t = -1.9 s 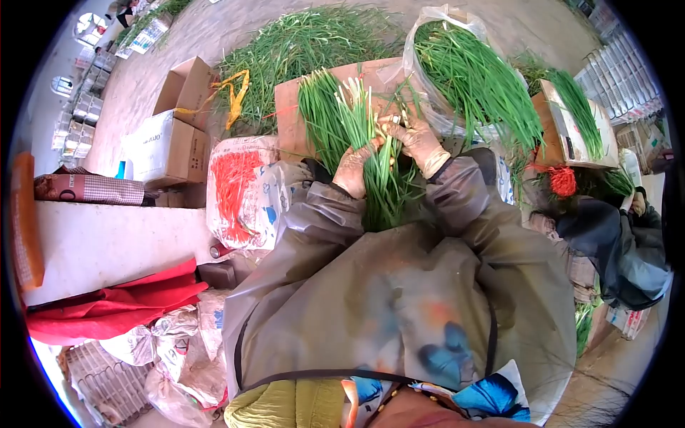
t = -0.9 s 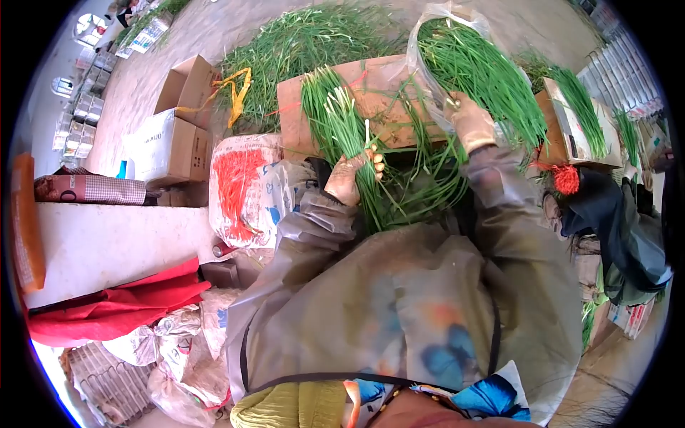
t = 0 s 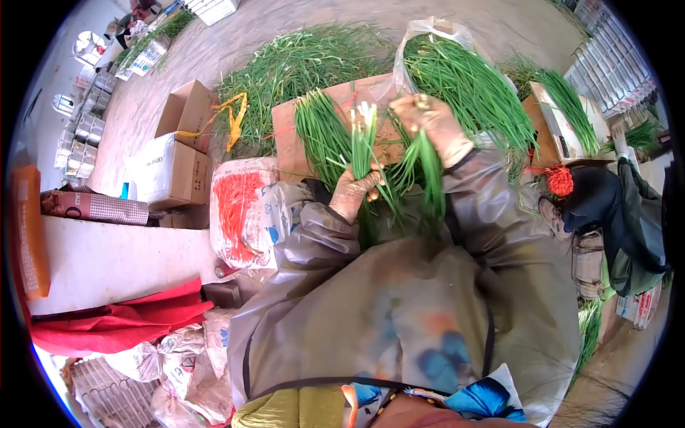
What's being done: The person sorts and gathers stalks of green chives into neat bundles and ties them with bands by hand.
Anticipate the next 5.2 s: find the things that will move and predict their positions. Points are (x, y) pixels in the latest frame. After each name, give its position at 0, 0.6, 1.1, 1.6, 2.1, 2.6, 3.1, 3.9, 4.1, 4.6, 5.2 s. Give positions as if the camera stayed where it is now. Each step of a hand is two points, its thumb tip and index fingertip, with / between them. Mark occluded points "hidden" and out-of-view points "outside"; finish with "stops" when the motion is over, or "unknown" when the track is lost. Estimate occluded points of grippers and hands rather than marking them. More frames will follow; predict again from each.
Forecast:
small bunch of green chives: (369, 160) (392, 172) (384, 186) (384, 185) (388, 186) (417, 173) (417, 209) (486, 154) (457, 153) (375, 218) (359, 214)
left hand: (376, 171)/(377, 166) (366, 173)/(367, 161) (360, 172)/(388, 189) (374, 163)/(382, 158) (376, 165)/(382, 157) (369, 155)/(368, 155) (398, 162)/(402, 155) (350, 191)/(352, 178) (326, 143)/(332, 130) (393, 192)/(401, 184) (372, 176)/(385, 173)
right hand: (400, 108)/(400, 109) (415, 109)/(415, 105) (376, 148)/(372, 136) (373, 150)/(379, 137) (381, 144)/(383, 137) (437, 114)/(439, 113) (437, 146)/(431, 143) (491, 80)/(486, 76) (455, 78)/(449, 74) (393, 109)/(391, 102) (363, 157)/(357, 143)

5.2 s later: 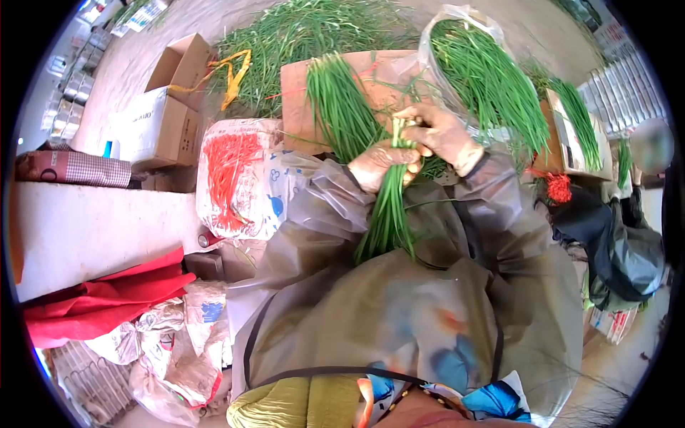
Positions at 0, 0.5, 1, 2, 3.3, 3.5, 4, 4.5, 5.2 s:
small bunch of green chives: (392, 193) (352, 108) (336, 106) hidden hidden hidden hidden hidden hidden
single chive stalk: hidden hidden hidden hidden (437, 124) (391, 93) hidden hidden hidden
left hand: (415, 153)/(426, 152) (333, 83)/(343, 77) (302, 112)/(301, 108) (344, 124)/(345, 118) (403, 143)/(396, 122) (395, 113)/(403, 121) (336, 80)/(320, 74) (306, 82)/(305, 87) (337, 65)/(334, 61)
right hand: (405, 131)/(398, 114) (361, 137)/(367, 108) (331, 91)/(337, 84) (399, 192)/(389, 185) (433, 114)/(431, 116) (411, 79)/(404, 75) (404, 141)/(402, 141) (386, 137)/(381, 132) (484, 57)/(499, 44)

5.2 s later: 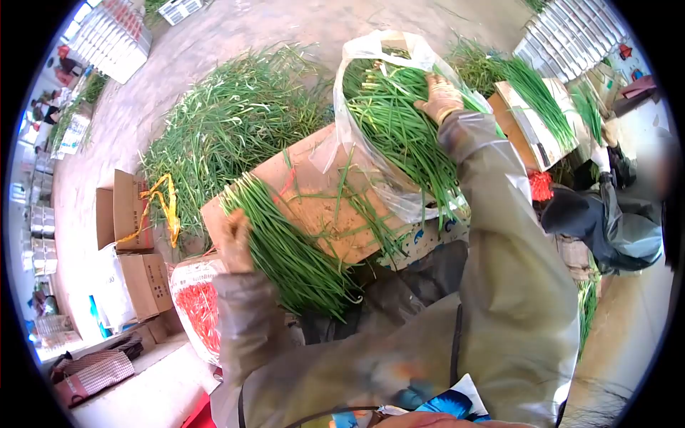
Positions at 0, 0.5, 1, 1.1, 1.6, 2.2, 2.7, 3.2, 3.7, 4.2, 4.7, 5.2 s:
large bunch of green chives: (409, 118) (412, 116) (416, 120) (410, 120) (414, 107) (437, 116) (457, 105) (574, 50) (333, 168) (296, 150) (296, 129) (308, 113)
left hand: (246, 220)/(241, 212) (364, 212)/(365, 204) (376, 126)/(374, 128) (375, 126)/(371, 125) (383, 114)/(363, 111) (438, 104)/(405, 79) (437, 98)/(436, 90) (414, 125)/(379, 90) (330, 161)/(338, 142) (295, 196)/(301, 186) (319, 271)/(317, 258) (317, 277)/(316, 265)
right hand: (417, 102)/(432, 73) (423, 113)/(430, 90) (422, 157)/(412, 123) (420, 138)/(423, 109) (396, 67)/(393, 45) (415, 91)/(415, 43) (447, 68)/(444, 29) unknown

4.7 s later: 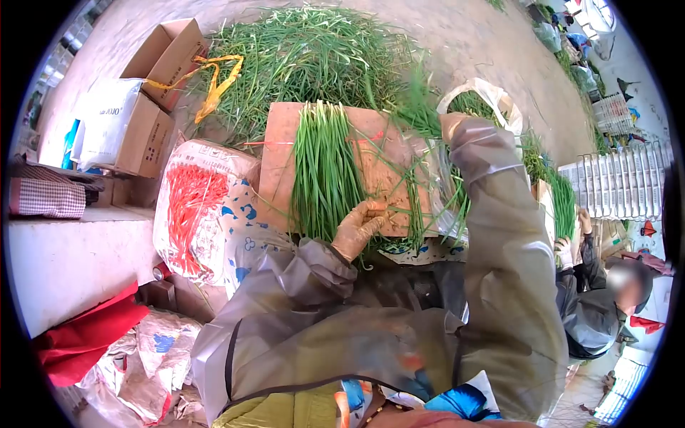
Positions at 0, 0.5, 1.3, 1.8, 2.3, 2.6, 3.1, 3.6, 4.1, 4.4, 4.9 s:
large bunch of green chives: (422, 107) (461, 108) (416, 230) (398, 312) (317, 330) (325, 324) (338, 320) (339, 322) (338, 310) (350, 322) (355, 329)
left hand: (383, 221)/(384, 209) (381, 224)/(383, 214) (423, 237)/(429, 223) (370, 360)/(388, 323) (303, 378)/(312, 355) (304, 373)/(327, 349) (297, 351)/(319, 322) (306, 350)/(322, 326) (305, 336)/(316, 320) (308, 339)/(328, 328) (309, 340)/(316, 319)
right hand: (451, 106)/(449, 86) (494, 117)/(478, 99) (423, 295)/(440, 260) (519, 283)/(491, 242) (552, 262)/(547, 256) (406, 309)/(413, 282) (434, 321)/(422, 326) (435, 341)/(438, 325) (438, 323)/(439, 305) (442, 276)/(443, 268) (409, 299)/(408, 292)

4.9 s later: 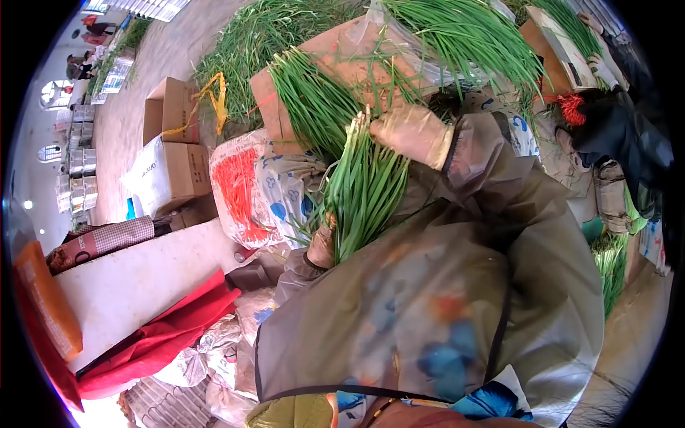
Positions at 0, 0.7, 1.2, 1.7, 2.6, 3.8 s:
large bunch of green chives: (364, 190) (341, 189) (311, 192) (310, 198) (321, 192) (322, 192)
left hand: (331, 223)/(341, 206) (328, 237)/(348, 209) (304, 220)/(332, 199) (302, 210)/(330, 195) (306, 227)/(342, 197) (311, 218)/(339, 198)
right hand: (385, 130)/(382, 125) (404, 73)/(408, 67) (356, 146)/(357, 122) (354, 226)/(354, 218) (350, 149)/(353, 146) (343, 151)/(347, 147)

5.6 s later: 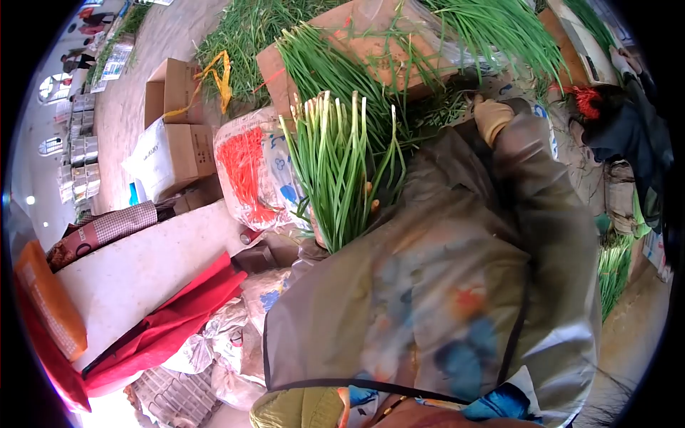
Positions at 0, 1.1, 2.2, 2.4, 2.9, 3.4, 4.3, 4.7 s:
large bunch of green chives: (336, 177) (364, 161) (380, 163) (385, 166) (395, 168) (388, 166) (318, 177) (316, 170)
left hand: (313, 193)/(348, 171) (368, 215)/(371, 182) (381, 217)/(371, 171) (380, 218)/(367, 171) (389, 217)/(375, 167) (385, 217)/(371, 169) (306, 222)/(340, 206) (311, 216)/(343, 196)
right hand: (456, 116)/(454, 107) (380, 91)/(380, 58) (402, 103)/(408, 88) (400, 119)/(406, 106) (395, 117)/(406, 102) (417, 119)/(425, 110) (489, 4)/(488, 5) (381, 147)/(360, 146)

